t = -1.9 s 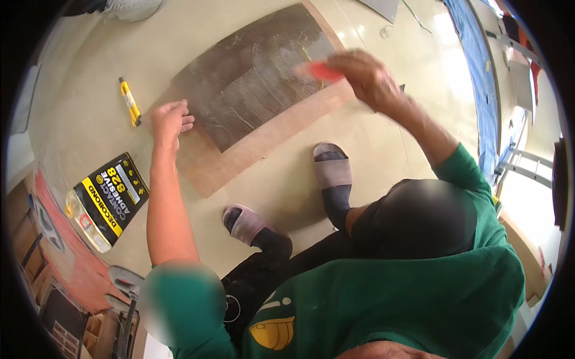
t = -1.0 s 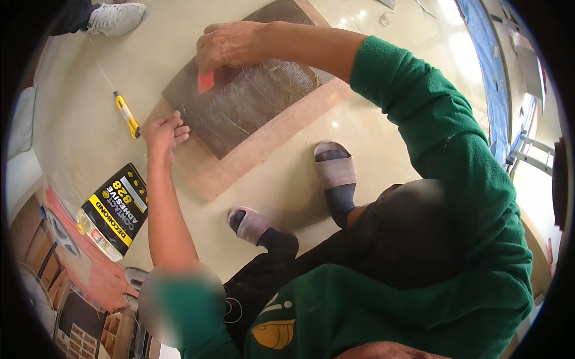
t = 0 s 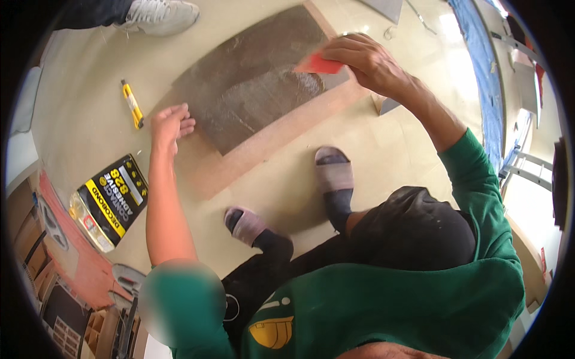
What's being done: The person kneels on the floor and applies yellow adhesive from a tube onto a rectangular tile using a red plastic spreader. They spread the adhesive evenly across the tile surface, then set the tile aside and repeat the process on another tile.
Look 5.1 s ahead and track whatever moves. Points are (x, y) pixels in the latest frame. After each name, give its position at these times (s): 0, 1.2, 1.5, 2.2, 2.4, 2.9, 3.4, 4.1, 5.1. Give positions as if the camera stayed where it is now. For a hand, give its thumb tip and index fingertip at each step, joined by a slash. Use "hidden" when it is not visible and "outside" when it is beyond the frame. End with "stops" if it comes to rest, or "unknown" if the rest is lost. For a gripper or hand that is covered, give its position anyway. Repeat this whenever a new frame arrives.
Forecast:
red plastic spreader: (322, 63) (219, 112) (251, 119) (330, 61) (370, 71) (195, 93) (260, 69) (343, 79) (332, 71)
right hand: (343, 60)/(325, 54) (238, 105)/(229, 108) (270, 118)/(266, 121) (354, 63)/(334, 55) (389, 73)/(374, 65) (207, 76)/(196, 86) (270, 68)/(263, 66) (360, 81)/(346, 76) (348, 89)/(338, 78)

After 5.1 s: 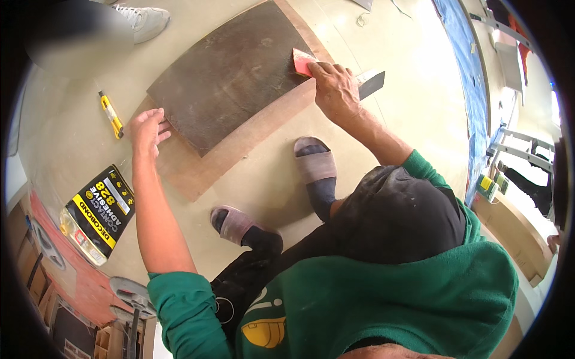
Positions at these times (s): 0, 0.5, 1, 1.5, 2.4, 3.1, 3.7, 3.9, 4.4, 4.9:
red plastic spreader: (305, 64) (285, 114) (317, 95) (308, 74) (308, 78) (254, 70) (309, 104) (336, 70) (196, 25) (234, 77)
dark rectangular tile sheet: (234, 75) (234, 75) (234, 75) (234, 75) (234, 75) (217, 76) (215, 72) (191, 53) (61, 58) (114, 63)
left hand: (163, 109)/(161, 111) (160, 110)/(156, 111) (161, 108)/(156, 109) (158, 121)/(162, 122) (229, 152)/(239, 158) (216, 116)/(218, 116) (213, 115)/(216, 116) (175, 92)/(174, 93) (58, 109)/(62, 106) (119, 111)/(118, 111)
right hand: (321, 80)/(311, 70) (310, 118)/(294, 110) (337, 100)/(321, 93) (328, 73)/(309, 73) (328, 77)/(313, 73) (275, 64)/(259, 62) (329, 95)/(313, 96) (360, 74)/(343, 62) (256, 21)/outside (263, 80)/(246, 73)

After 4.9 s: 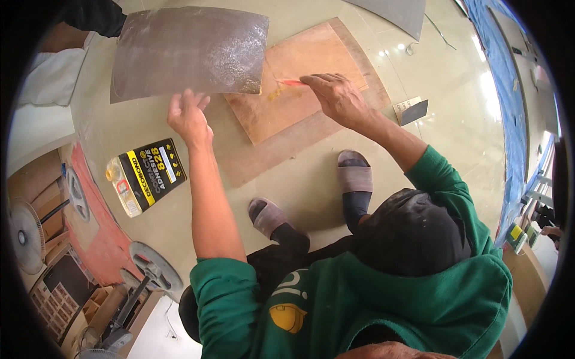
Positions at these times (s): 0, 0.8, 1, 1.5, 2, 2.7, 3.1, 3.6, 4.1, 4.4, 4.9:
red plastic spreader: (293, 83) (272, 91) (266, 90) (267, 83) (334, 40) (257, 85) (327, 64) (323, 99) (291, 92) (306, 116) (300, 94)
dark rectangular tile sheet: (189, 51) (179, 67) (179, 71) (141, 57) (120, 115) (96, 191) (198, 45) (402, 37) (411, 30) (419, 41) (419, 41)
left hand: (188, 91)/(186, 92) (184, 104)/(180, 104) (185, 107)/(175, 110) (155, 86)/(153, 85) (91, 169)/(89, 161) (118, 243)/(119, 237) (140, 120)/(138, 116) (381, 32)/(374, 31) (408, 32)/(393, 29) (343, 51)/(336, 38) (248, 197)/(242, 192)
right hand: (316, 90)/(303, 82) (290, 94)/(276, 93) (286, 91)/(271, 87) (293, 79)/(273, 80) (346, 40)/(337, 34) (278, 83)/(265, 80) (335, 74)/(332, 67) (329, 107)/(326, 95) (319, 118)/(314, 106) (318, 125)/(313, 114) (316, 93)/(303, 84)

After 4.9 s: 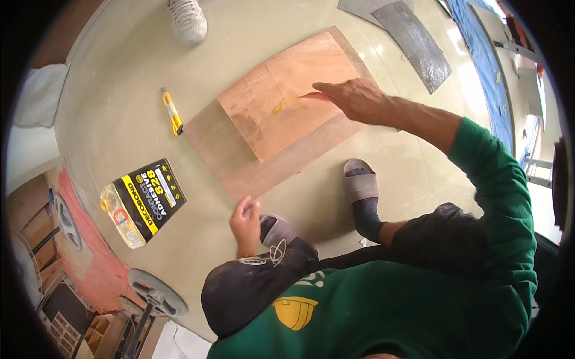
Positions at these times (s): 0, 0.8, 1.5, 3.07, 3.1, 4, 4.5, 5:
red plastic spreader: (316, 96) (280, 82) (323, 102) (298, 55) (310, 54) (291, 60) (286, 59) (286, 61)
black and yellow contact adhesive can: (143, 202) (138, 206) (164, 199) (213, 153) (223, 145) (214, 170) (227, 172) (229, 170)
left hand: (257, 204)/(249, 199) (155, 197)/(135, 217) (176, 207)/(130, 203) (212, 143)/(231, 98) (215, 142)/(234, 98) (208, 149)/(231, 101) (200, 154)/(221, 110) (202, 148)/(225, 105)
right hand: (334, 95)/(319, 87) (290, 79)/(286, 78) (341, 115)/(334, 111) (299, 58)/(300, 54) (302, 59)/(303, 55) (303, 56)/(299, 54) stops

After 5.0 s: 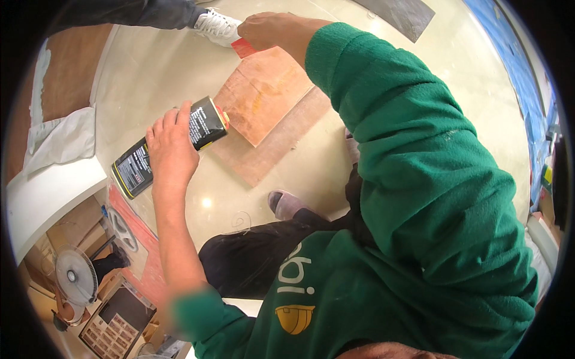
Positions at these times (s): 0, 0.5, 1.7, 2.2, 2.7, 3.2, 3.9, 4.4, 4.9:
black and yellow contact adhesive can: (169, 148) (170, 148) (183, 133) (174, 142) (175, 145) (173, 143) (154, 122) (122, 139) (133, 136)
left hand: (179, 139)/(186, 103) (178, 142)/(186, 103) (199, 125)/(205, 90) (185, 132)/(197, 97) (184, 140)/(194, 100) (182, 130)/(192, 95) (155, 118)/(181, 72) (108, 149)/(138, 82) (130, 140)/(158, 82)
right hand: (253, 38)/(250, 38) (249, 44)/(247, 43) (258, 41)/(259, 39) (245, 45)/(245, 42) (241, 48)/(248, 39) (237, 54)/(247, 44) (235, 54)/(237, 43) (231, 46)/(242, 40) (231, 44)/(244, 40)

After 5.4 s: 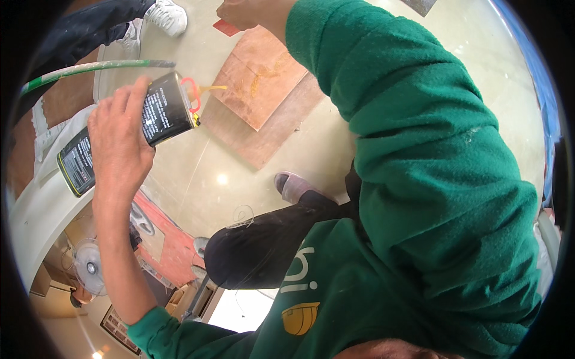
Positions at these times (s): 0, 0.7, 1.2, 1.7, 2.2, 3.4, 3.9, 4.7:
red plastic spreader: (227, 26) (218, 32) (222, 17) (214, 18) (233, 39) (265, 65) (243, 57) (230, 91)
black and yellow contact adhesive can: (128, 132) (125, 136) (123, 133) (122, 131) (160, 135) (169, 154) (181, 199) (184, 197)
left hand: (125, 134)/(144, 79) (126, 136)/(140, 81) (131, 125)/(143, 78) (129, 124)/(136, 77) (170, 142)/(146, 101) (170, 169)/(150, 152) (190, 194)/(184, 212) (306, 174)/(300, 167)
right hand: (219, 26)/(234, 21) (214, 30)/(228, 25) (209, 17)/(225, 8) (214, 16)/(220, 11) (243, 37)/(235, 27) (288, 64)/(264, 59) (261, 50)/(246, 53) (242, 86)/(230, 88)

